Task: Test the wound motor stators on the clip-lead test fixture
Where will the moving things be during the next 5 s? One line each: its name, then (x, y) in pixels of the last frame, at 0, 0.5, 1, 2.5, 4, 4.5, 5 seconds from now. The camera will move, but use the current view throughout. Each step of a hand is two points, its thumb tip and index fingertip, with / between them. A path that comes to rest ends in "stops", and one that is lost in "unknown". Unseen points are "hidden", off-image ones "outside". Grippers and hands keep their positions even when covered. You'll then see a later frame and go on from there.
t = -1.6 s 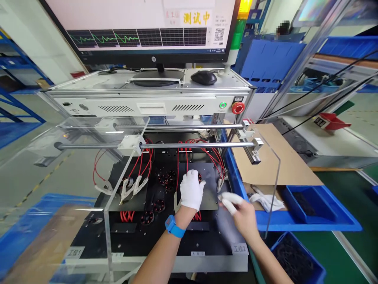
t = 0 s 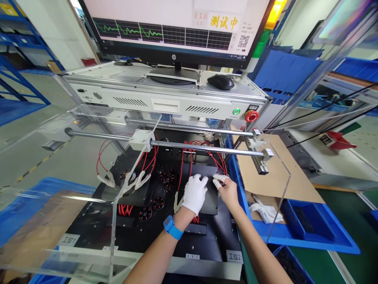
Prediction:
copper-wound motor stator: (204, 181) (203, 181) (203, 183) (200, 183) (198, 187) (199, 185) (200, 184)
left hand: (205, 188)/(207, 179) (204, 189)/(206, 179) (202, 188)/(197, 168) (199, 178)/(199, 176) (187, 192)/(195, 188) (197, 196)/(200, 196) (204, 194)/(208, 193)
right hand: (214, 180)/(213, 176) (213, 180)/(210, 177) (204, 177)/(201, 182) (211, 187)/(205, 176) (216, 198)/(217, 186) (208, 182)/(209, 180) (213, 180)/(214, 181)

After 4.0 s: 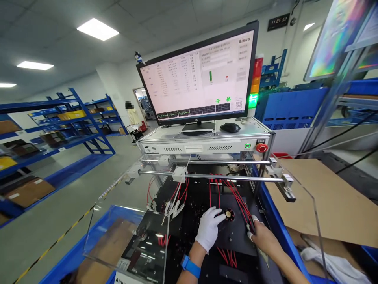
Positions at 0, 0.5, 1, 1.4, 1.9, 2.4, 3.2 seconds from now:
white test clip with red lead: (250, 231) (243, 222) (246, 220) (249, 219) (242, 218) (242, 219) (235, 213)
left hand: (218, 219)/(226, 216) (229, 224)/(232, 224) (236, 223)/(239, 222) (227, 225)/(232, 221) (235, 223)/(237, 224) (236, 223)/(238, 225) (234, 221)/(236, 222)
right hand: (253, 231)/(252, 217) (237, 209)/(238, 208) (242, 207)/(244, 209) (242, 204)/(244, 206) (238, 206)/(242, 206) (238, 206)/(241, 206) (249, 207)/(252, 206)

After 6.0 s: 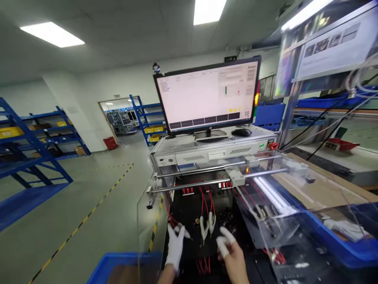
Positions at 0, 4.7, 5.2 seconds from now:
right hand: (219, 246)/(218, 226) outside unknown

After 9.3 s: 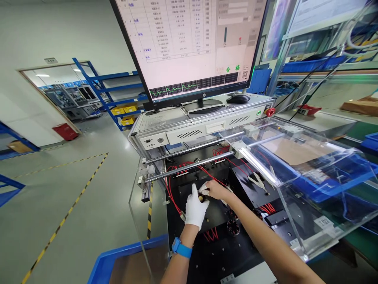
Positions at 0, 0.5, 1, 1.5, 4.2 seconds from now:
copper-wound motor stator: (201, 197) (201, 198) (201, 199) (202, 199) (204, 213)
white test clip with red lead: hidden hidden hidden (222, 186) (207, 202)
white test clip with red lead: (231, 193) (231, 193) (231, 193) hidden (213, 202)
left hand: (205, 201)/(192, 184) (205, 201)/(193, 187) (199, 194)/(199, 191) (199, 194)/(199, 191) (207, 209)/(207, 208)

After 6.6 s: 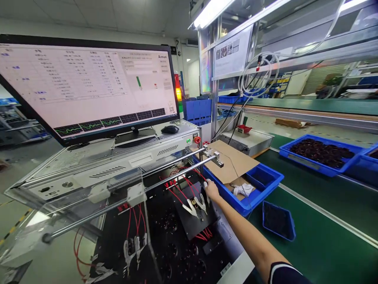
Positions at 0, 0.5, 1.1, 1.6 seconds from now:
copper-wound motor stator: hidden hidden (195, 202) (244, 238)
copper-wound motor stator: hidden hidden (199, 268) (196, 231)
white test clip with red lead: (190, 208) (190, 202) (188, 227) (188, 227)
white test clip with red lead: (208, 193) (213, 201) (207, 181) (216, 188)
right hand: (206, 183)/(206, 181) (202, 193)/(201, 190) (202, 190)/(202, 179) (248, 235)/(242, 235)

